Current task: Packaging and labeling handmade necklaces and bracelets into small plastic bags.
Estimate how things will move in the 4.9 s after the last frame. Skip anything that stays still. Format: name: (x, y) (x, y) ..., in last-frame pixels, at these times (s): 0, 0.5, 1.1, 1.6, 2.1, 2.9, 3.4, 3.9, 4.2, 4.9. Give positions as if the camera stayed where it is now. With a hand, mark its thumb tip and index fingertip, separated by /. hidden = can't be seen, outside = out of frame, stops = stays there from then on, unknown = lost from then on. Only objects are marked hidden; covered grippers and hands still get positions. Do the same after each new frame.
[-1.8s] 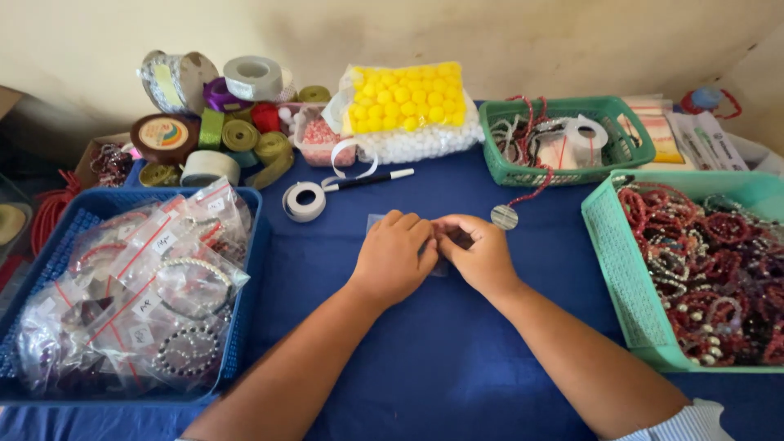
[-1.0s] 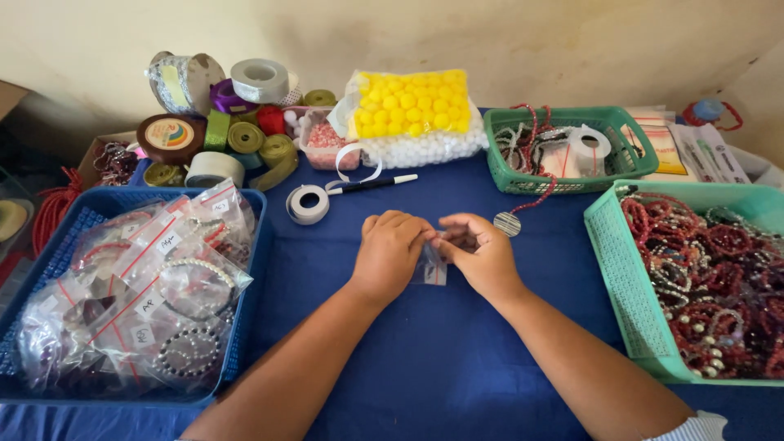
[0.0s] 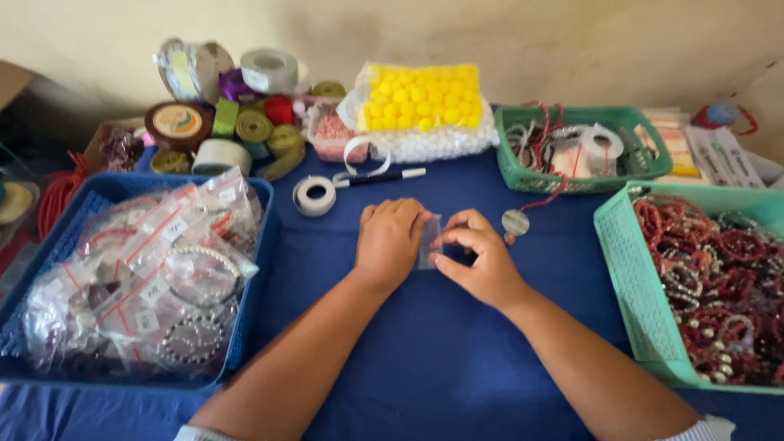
small clear zip bag: (428, 241) (427, 239) (428, 242) (428, 239) (433, 226) (440, 241) stops
left hand: (428, 215)/(420, 219) (427, 217)/(417, 224) (432, 216)/(418, 220) (427, 213)/(422, 213) (435, 249)/(434, 211) (481, 261)/(480, 238) (660, 250)/(658, 235) (716, 249)/(722, 248) (703, 251)/(694, 245) (725, 245)/(726, 223)
right hand: (434, 260)/(435, 247) (425, 272)/(432, 255) (422, 272)/(434, 263) (433, 261)/(428, 243) (456, 242)/(456, 230) (483, 258)/(486, 236) (672, 240)/(674, 225) (738, 257)/(743, 242) (739, 263)/(737, 248) (722, 235)/(717, 220)

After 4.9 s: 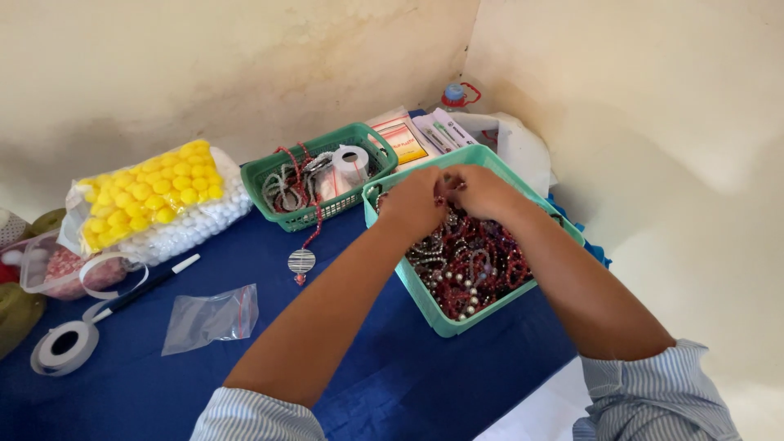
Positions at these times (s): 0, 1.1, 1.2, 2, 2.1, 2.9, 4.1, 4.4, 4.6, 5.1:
red beaded necklace: (446, 194) (409, 163) (399, 163) (248, 255) (241, 271) (224, 356) (222, 344) (214, 348) (215, 348) (228, 319)
left hand: (443, 205)/(436, 189) (395, 170)/(396, 164) (385, 168)/(385, 163) (232, 225)/(235, 217) (203, 246)/(210, 236) (183, 328)/(180, 308) (175, 325)/(178, 311) (175, 324)/(182, 311) (179, 325)/(184, 311) (168, 318)/(169, 308)
right hand: (445, 195)/(440, 185) (425, 181)/(419, 167) (418, 174)/(412, 161) (261, 198)/(252, 187) (236, 222)/(227, 209) (240, 299)/(234, 287) (231, 289)/(222, 280) (222, 305)/(205, 287) (211, 317)/(202, 302) (246, 279)/(239, 266)

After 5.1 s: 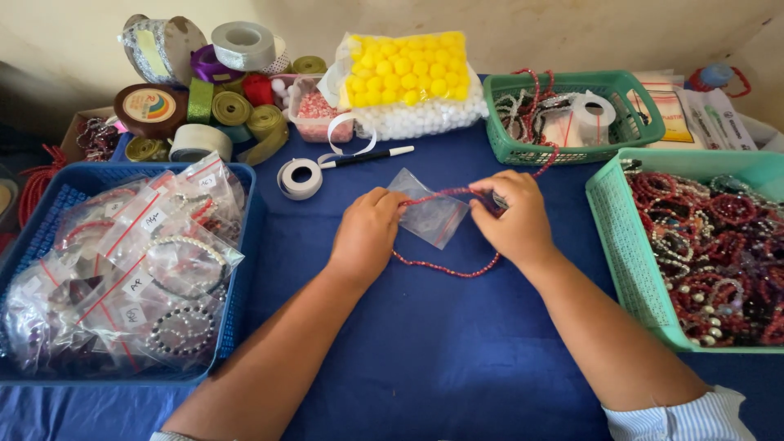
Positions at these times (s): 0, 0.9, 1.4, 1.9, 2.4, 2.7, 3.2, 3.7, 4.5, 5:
red beaded necklace: (447, 233) (456, 245) (449, 241) (446, 259) (455, 255) (443, 239) (414, 213) (418, 213) (439, 232) (444, 224)
left hand: (403, 208)/(406, 200) (413, 213)/(412, 203) (402, 197)/(396, 193) (429, 223)/(444, 202) (450, 238)/(448, 218) (428, 216)/(432, 201) (381, 188)/(381, 174) (416, 207)/(417, 183) (436, 225)/(442, 205) (441, 228)/(434, 200)
right hand: (473, 203)/(475, 187) (460, 208)/(460, 200) (457, 218)/(452, 205) (444, 249)/(437, 231) (458, 224)/(466, 221) (458, 214)/(457, 202) (447, 232)/(452, 208) (443, 258)/(424, 249) (454, 219)/(452, 200) (462, 215)/(461, 204)

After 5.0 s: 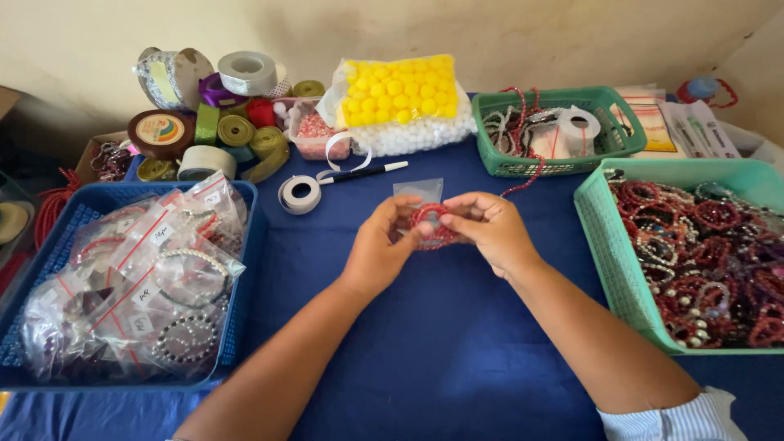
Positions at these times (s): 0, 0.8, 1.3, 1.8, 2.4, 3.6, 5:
small clear zip bag: (419, 202) (419, 202) (457, 242) (440, 247) (413, 225) (418, 225) (432, 224)
red beaded necklace: (431, 227) (475, 192) (476, 193) (470, 193) (454, 206) (442, 223) (434, 236)
left hand: (428, 230)/(421, 203) (418, 241)/(465, 224) (423, 253)/(451, 215) (433, 232)/(429, 215) (427, 220)/(428, 210) (436, 228)/(425, 213) (429, 203)/(426, 197)
right hand: (449, 218)/(447, 207) (494, 188)/(496, 180) (494, 187)/(497, 179) (488, 188)/(491, 179) (469, 201)/(469, 190) (448, 212)/(450, 200) (449, 209)/(446, 203)

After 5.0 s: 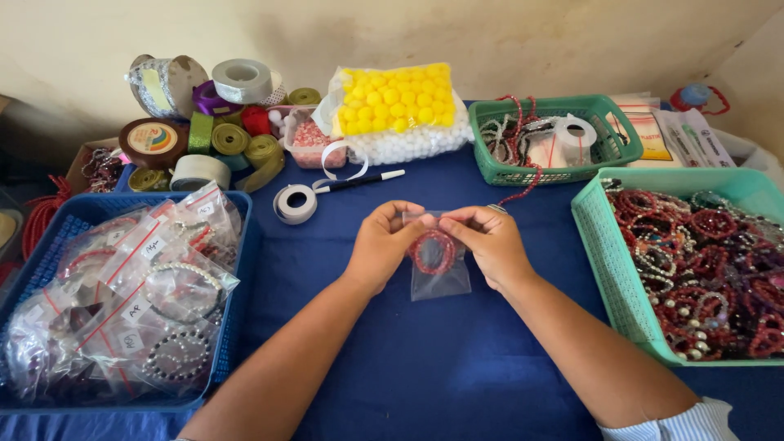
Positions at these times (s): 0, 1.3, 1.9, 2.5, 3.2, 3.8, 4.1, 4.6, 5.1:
red beaded necklace: (432, 252) (426, 261) (420, 276) (419, 275) (441, 271) (442, 275) (431, 267) stops
left hand: (427, 219)/(424, 212) (427, 226)/(429, 233) (430, 228)/(431, 225) (430, 225)/(432, 227) (424, 222)/(426, 226) (429, 225)/(429, 227) (423, 223)/(421, 219) (431, 225)/(432, 226) (421, 219)/(426, 224)

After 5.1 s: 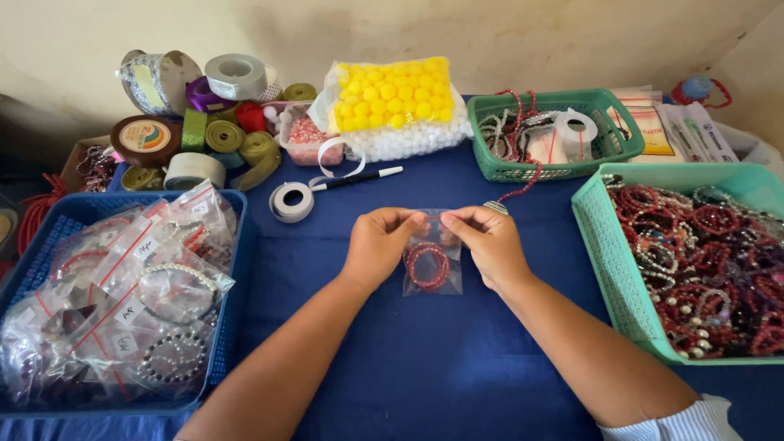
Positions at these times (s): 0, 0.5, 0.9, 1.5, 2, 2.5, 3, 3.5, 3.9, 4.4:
small clear zip bag: (432, 252) (431, 248) (434, 241) (423, 220) (383, 211) (382, 213) (377, 210) stops
red beaded necklace: (428, 266) (426, 262) (430, 254) (418, 233) (385, 223) (385, 226) (380, 224) stops
left hand: (419, 217)/(424, 221) (410, 213)/(421, 215) (414, 218)/(420, 220) (398, 205)/(404, 197) (368, 219)/(351, 182) (371, 217)/(360, 187) (427, 217)/(428, 197) (525, 155)/(527, 149) (531, 152)/(543, 148) (539, 150)/(549, 139)
right hand: (448, 219)/(445, 221) (454, 213)/(444, 213) (464, 205)/(448, 204) (431, 233)/(453, 208) (388, 220)/(396, 211) (389, 218)/(398, 207) (433, 221)/(445, 210) (554, 154)/(561, 149) (553, 158)/(558, 153) (550, 167)/(570, 153)

